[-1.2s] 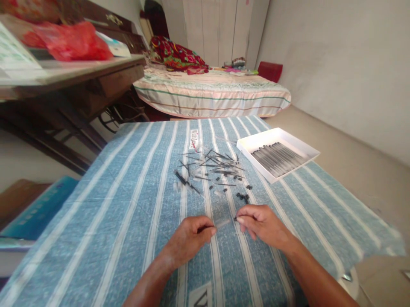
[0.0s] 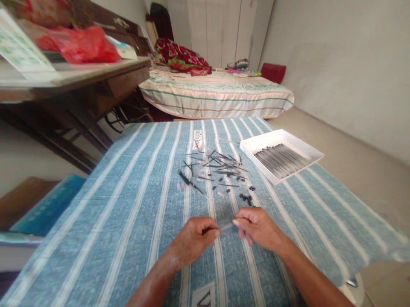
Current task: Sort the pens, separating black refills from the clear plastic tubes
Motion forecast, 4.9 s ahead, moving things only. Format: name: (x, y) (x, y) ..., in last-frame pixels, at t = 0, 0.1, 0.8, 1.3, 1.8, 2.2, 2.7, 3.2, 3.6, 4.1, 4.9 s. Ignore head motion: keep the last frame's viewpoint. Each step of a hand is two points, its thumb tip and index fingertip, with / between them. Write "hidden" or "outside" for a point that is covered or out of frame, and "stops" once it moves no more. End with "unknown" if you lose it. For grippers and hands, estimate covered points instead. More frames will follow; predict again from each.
clear plastic pen barrel: (222, 228) (222, 228) (222, 227) (216, 220) (217, 219) (218, 221) (218, 221) (219, 222) (221, 222) (222, 226) (222, 229)
small black pen cap: hidden hidden hidden hidden hidden (257, 207) (257, 208) (249, 209) (240, 215) (235, 220) (236, 222)
left hand: (218, 232)/(216, 244) (218, 232)/(216, 244) (219, 232)/(217, 242) (212, 225)/(212, 234) (213, 224)/(212, 234) (214, 224)/(213, 235) (213, 225)/(213, 235) (214, 226)/(214, 236) (217, 227)/(217, 237) (219, 231)/(219, 239) (219, 233)/(218, 244)
right hand: (235, 223)/(238, 232) (234, 222)/(238, 231) (234, 219)/(238, 231) (240, 194)/(237, 188) (264, 210)/(262, 215) (257, 211)/(260, 212) (260, 210)/(258, 213) (250, 213)/(251, 211) (242, 217)/(241, 215) (238, 222)/(235, 221) (236, 226)/(237, 229)

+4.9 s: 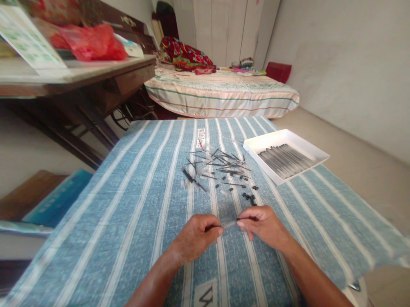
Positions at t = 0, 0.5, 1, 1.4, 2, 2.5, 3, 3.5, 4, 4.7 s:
clear plastic pen barrel: (225, 226) (227, 224) (222, 220) (223, 221) (226, 222) (225, 223) (225, 225) (226, 226) (226, 225) (219, 216)
small black pen cap: (238, 219) (240, 218) (255, 187) hidden hidden hidden hidden hidden hidden hidden
small black pen cap: hidden hidden (259, 212) (258, 212) (240, 219) (239, 220) (239, 221) (239, 222) (238, 219) hidden
left hand: (221, 230)/(220, 240) (223, 230)/(221, 240) (219, 223)/(217, 234) (219, 224)/(218, 234) (221, 228)/(220, 237) (221, 229)/(220, 238) (221, 230)/(220, 240) (223, 230)/(220, 242) (222, 230)/(220, 239) (214, 221)/(212, 231)
right hand: (238, 224)/(239, 226) (239, 222)/(245, 230) (258, 191)/(255, 190) (261, 216)/(260, 219) (244, 221)/(244, 226) (242, 222)/(242, 227) (241, 224)/(241, 227) (238, 225)/(238, 222) (236, 222)/(241, 231) (254, 182)/(251, 180)

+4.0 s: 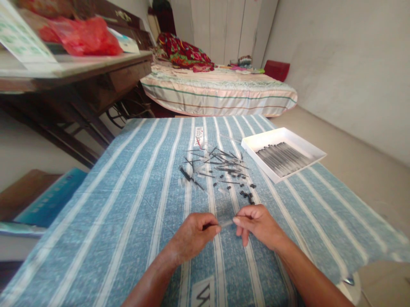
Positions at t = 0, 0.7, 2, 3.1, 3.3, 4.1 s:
clear plastic pen barrel: (223, 223) (216, 215) (221, 220) (214, 215) (210, 211) (207, 204)
small black pen cap: hidden (252, 203) (234, 215) (233, 204) hidden hidden
left hand: (219, 228)/(217, 238) (212, 220)/(210, 230) (215, 225)/(215, 235) (209, 221)/(209, 230) (206, 217)/(206, 225) (206, 216)/(209, 214)
right hand: (233, 220)/(238, 229) (252, 181)/(249, 179) (235, 216)/(237, 218) (231, 205)/(235, 207) (240, 198)/(237, 199) (223, 202)/(218, 188)

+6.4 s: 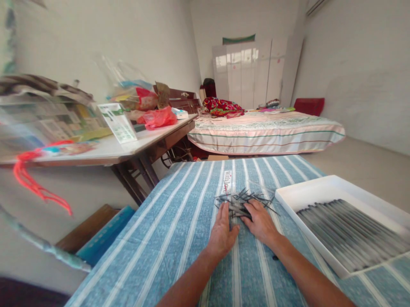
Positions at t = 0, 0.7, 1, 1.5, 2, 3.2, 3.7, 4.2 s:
bunch of black refills and pen parts: (243, 203) (241, 201) (236, 198) (233, 194) (236, 199) (231, 203) (225, 208) (221, 209)
left hand: (235, 227)/(227, 204) (239, 221)/(231, 201) (233, 210)/(228, 194) (229, 205)/(223, 190) (231, 212)/(223, 196) (231, 228)/(223, 205) (222, 215)/(219, 207) (222, 216)/(219, 208)
right hand: (244, 216)/(243, 206) (245, 214)/(246, 199) (238, 205)/(240, 194) (235, 194)/(235, 192) (255, 188)/(259, 188) (224, 198)/(234, 196) (229, 222)/(232, 205) (227, 230)/(226, 205)

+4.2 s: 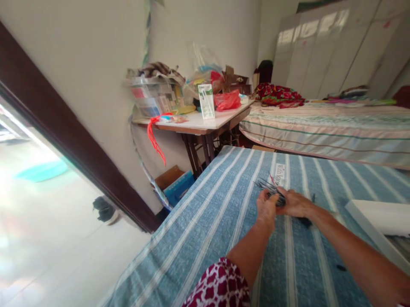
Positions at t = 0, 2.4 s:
bunch of black refills and pen parts: (272, 191) (299, 186)
left hand: (277, 196)/(274, 189) (304, 207)/(296, 195)
right hand: (277, 211)/(277, 189) outside

